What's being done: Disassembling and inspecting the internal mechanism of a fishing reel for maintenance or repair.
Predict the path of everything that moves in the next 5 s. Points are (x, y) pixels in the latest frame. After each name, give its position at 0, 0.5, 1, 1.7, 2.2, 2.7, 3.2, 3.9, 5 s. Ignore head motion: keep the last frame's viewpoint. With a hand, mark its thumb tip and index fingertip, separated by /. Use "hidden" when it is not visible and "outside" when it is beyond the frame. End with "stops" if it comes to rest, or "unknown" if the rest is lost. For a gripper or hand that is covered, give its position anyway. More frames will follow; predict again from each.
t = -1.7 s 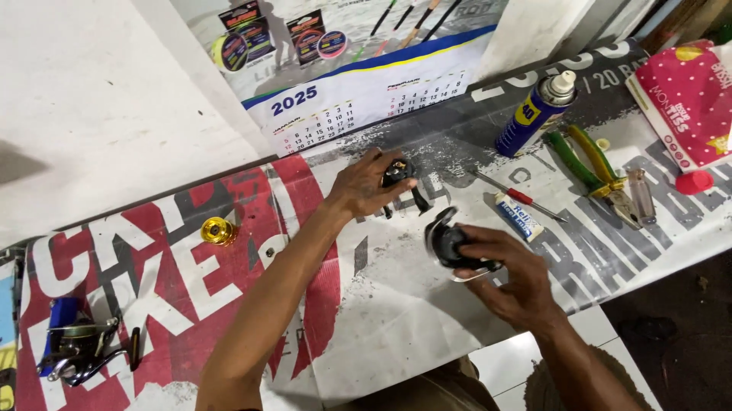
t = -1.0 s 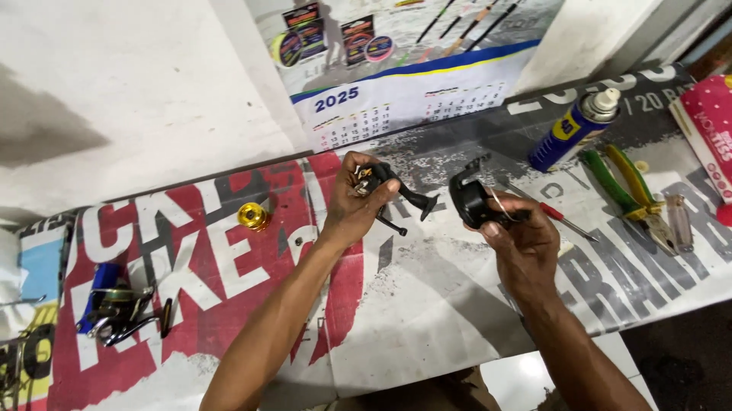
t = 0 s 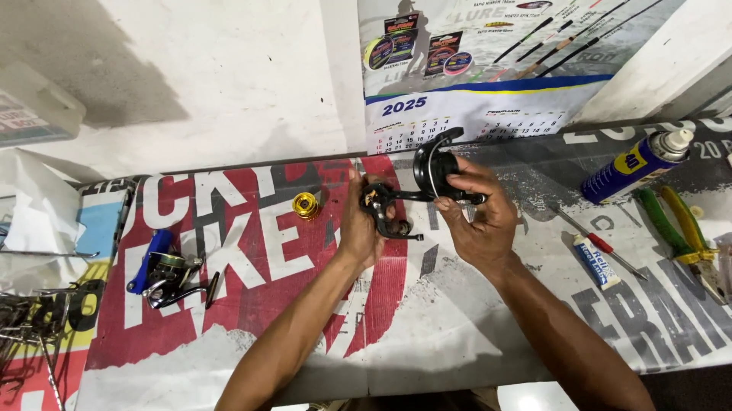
black reel rotor with wire bail: (436, 171) (394, 208) (386, 208) (391, 211) (391, 207) (389, 205) (393, 209) (381, 201) (383, 205)
black reel body with handle: (379, 203) (382, 193) (384, 193) (381, 197) (385, 194) (378, 191) (370, 199) (380, 231) (379, 232)
left hand: (351, 175)/(390, 187) (366, 170)/(394, 173) (367, 171)/(396, 179) (375, 182)/(403, 190) (371, 185)/(397, 185) (365, 186)/(388, 187) (363, 195)/(386, 186) (360, 176)/(385, 213) (377, 190)/(390, 213)
right hand: (443, 195)/(457, 179) (406, 235)/(401, 222) (401, 227)/(402, 222) (408, 229)/(401, 205) (403, 226)/(421, 200) (401, 228)/(409, 201) (408, 218)/(411, 206) (422, 219)/(410, 190) (411, 213)/(407, 193)

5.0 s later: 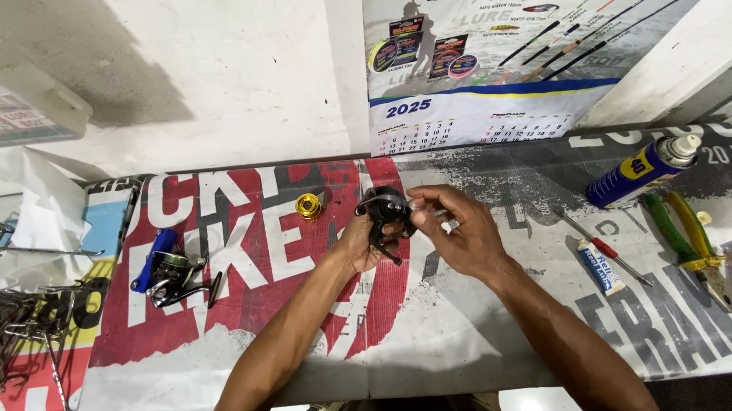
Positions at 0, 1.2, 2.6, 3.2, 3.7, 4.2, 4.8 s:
black reel rotor with wire bail: (387, 205) (326, 231) (253, 215) (261, 217) (279, 225) (295, 226) (289, 222)
black reel body with handle: (382, 233) (328, 258) (264, 236) (269, 239) (284, 248) (295, 249) (291, 244)
left hand: (380, 191)/(393, 214) (312, 240)/(333, 247) (249, 222)/(257, 210) (255, 223)/(267, 209) (270, 233)/(282, 219) (289, 237)/(295, 221) (284, 231)/(294, 219)
right hand: (415, 214)/(411, 194) (348, 275)/(343, 227) (349, 239)/(342, 237) (349, 244)/(341, 242) (347, 248)/(354, 241) (348, 247)/(342, 241) (344, 243)/(337, 238)

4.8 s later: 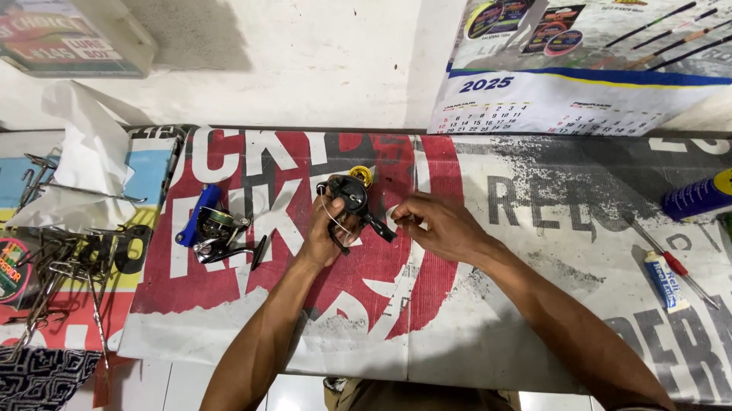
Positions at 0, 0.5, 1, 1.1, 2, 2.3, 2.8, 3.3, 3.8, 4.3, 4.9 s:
black reel rotor with wire bail: (348, 194) (331, 186) (335, 188) (335, 188) (347, 193) (352, 197) (352, 199) (359, 201) (360, 203) (363, 205) (358, 199)
black reel body with handle: (348, 218) (334, 210) (338, 213) (338, 212) (346, 217) (351, 220) (350, 222) (354, 227) (353, 230) (356, 231) (351, 225)
small metal washer: hidden hidden hidden hidden (411, 205) (402, 204) (397, 213) (370, 212) (369, 216) (371, 212) (373, 206)
left hand: (343, 203)/(352, 191) (319, 190)/(340, 187) (326, 197)/(340, 182) (326, 197)/(340, 184) (342, 199)/(348, 192) (349, 205)/(353, 196) (345, 209)/(355, 198) (354, 212)/(363, 202) (360, 211)/(361, 194) (364, 210)/(368, 191) (357, 202)/(359, 191)
right hand: (404, 224)/(397, 217) (409, 213)/(402, 210) (406, 228)/(401, 225) (405, 228)/(401, 227) (415, 207)/(405, 202) (409, 213)/(405, 201) (401, 221)/(397, 202) (379, 221)/(376, 209) (376, 221)/(370, 209) (382, 214)/(375, 203) (378, 211)/(375, 202)

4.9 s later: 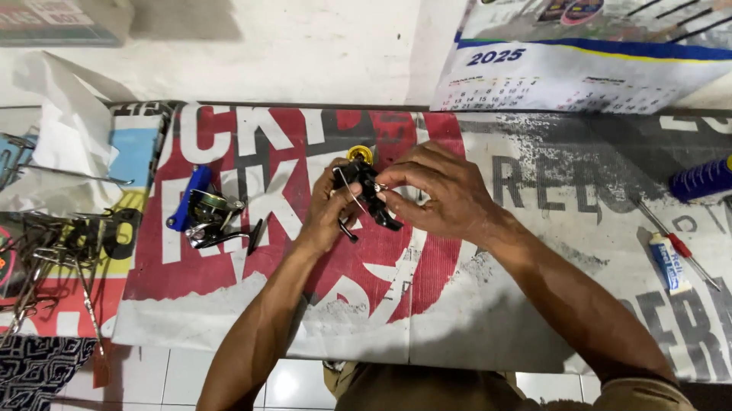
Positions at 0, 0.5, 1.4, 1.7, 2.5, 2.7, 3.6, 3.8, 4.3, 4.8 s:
black reel rotor with wire bail: (360, 179) (234, 145) (231, 145) (241, 144) (305, 162) (306, 163) (358, 180) (359, 182) (360, 185) (362, 188)
black reel body with handle: (353, 207) (254, 179) (253, 174) (259, 175) (312, 190) (314, 192) (356, 206) (356, 209) stops
small metal washer: (377, 187) (416, 186) (409, 200) hidden hidden hidden hidden hidden hidden hidden
small metal nut: (414, 205) (414, 205) (414, 205) (414, 205) hidden hidden (384, 192) (383, 192) (380, 197) (373, 196)
left hand: (359, 183)/(360, 171) (215, 157)/(254, 147) (211, 161)/(254, 143) (219, 159)/(259, 142) (289, 169)/(324, 154) (296, 170)/(326, 157) (351, 186)/(354, 168) (351, 186)/(355, 169) (358, 189)/(362, 173) (366, 192)/(369, 176)
right hand: (383, 192)/(380, 182) (420, 194)/(415, 182) (426, 205)/(410, 199) (419, 207)/(414, 204) (394, 217)/(401, 213) (397, 222)/(395, 217) (388, 187)/(377, 179) (388, 188)/(377, 180) (390, 202)/(377, 185) (388, 198)/(373, 183)

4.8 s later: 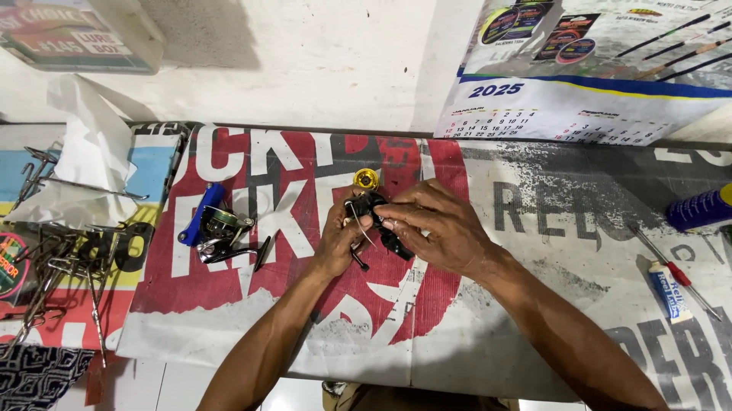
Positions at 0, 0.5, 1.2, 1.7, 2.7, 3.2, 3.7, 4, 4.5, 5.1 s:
right hand: (393, 221)/(379, 207) (390, 220)/(380, 212) (391, 218)/(377, 209) (403, 218)/(397, 206) (398, 219)/(388, 204) (402, 219)/(385, 208) (402, 226)/(390, 209) (398, 225)/(386, 209) (393, 221)/(377, 208) (389, 219)/(376, 208)

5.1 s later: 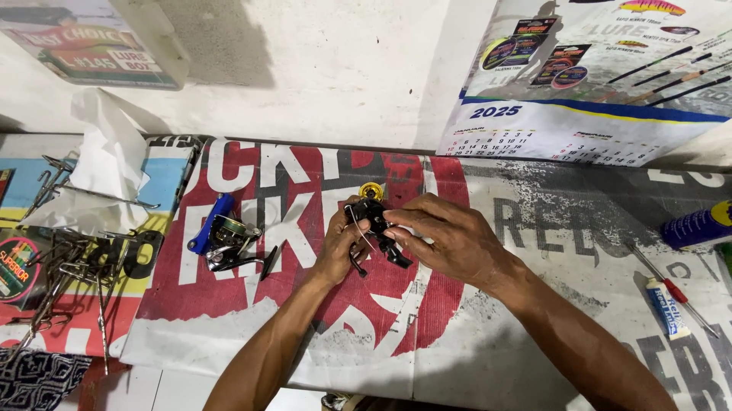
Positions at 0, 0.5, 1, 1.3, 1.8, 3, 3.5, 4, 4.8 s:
black reel rotor with wire bail: (369, 216) (368, 218) (368, 218) (367, 216) (343, 205) (362, 211) (362, 212) (358, 210) (355, 212)
black reel body with handle: (364, 241) (363, 243) (363, 242) (362, 240) (342, 229) (357, 236) stops
left hand: (369, 218)/(373, 208) (368, 221)/(373, 207) (370, 224)/(373, 210) (370, 221)/(372, 210) (339, 207)/(339, 206) (362, 216)/(364, 204) stops
right hand: (394, 228)/(382, 217) (392, 231)/(378, 220) (384, 227)/(377, 219) (385, 224)/(378, 218) (434, 232)/(420, 219) (392, 221)/(385, 212) (383, 220)/(377, 212) (417, 226)/(413, 217) (376, 230)/(367, 214)

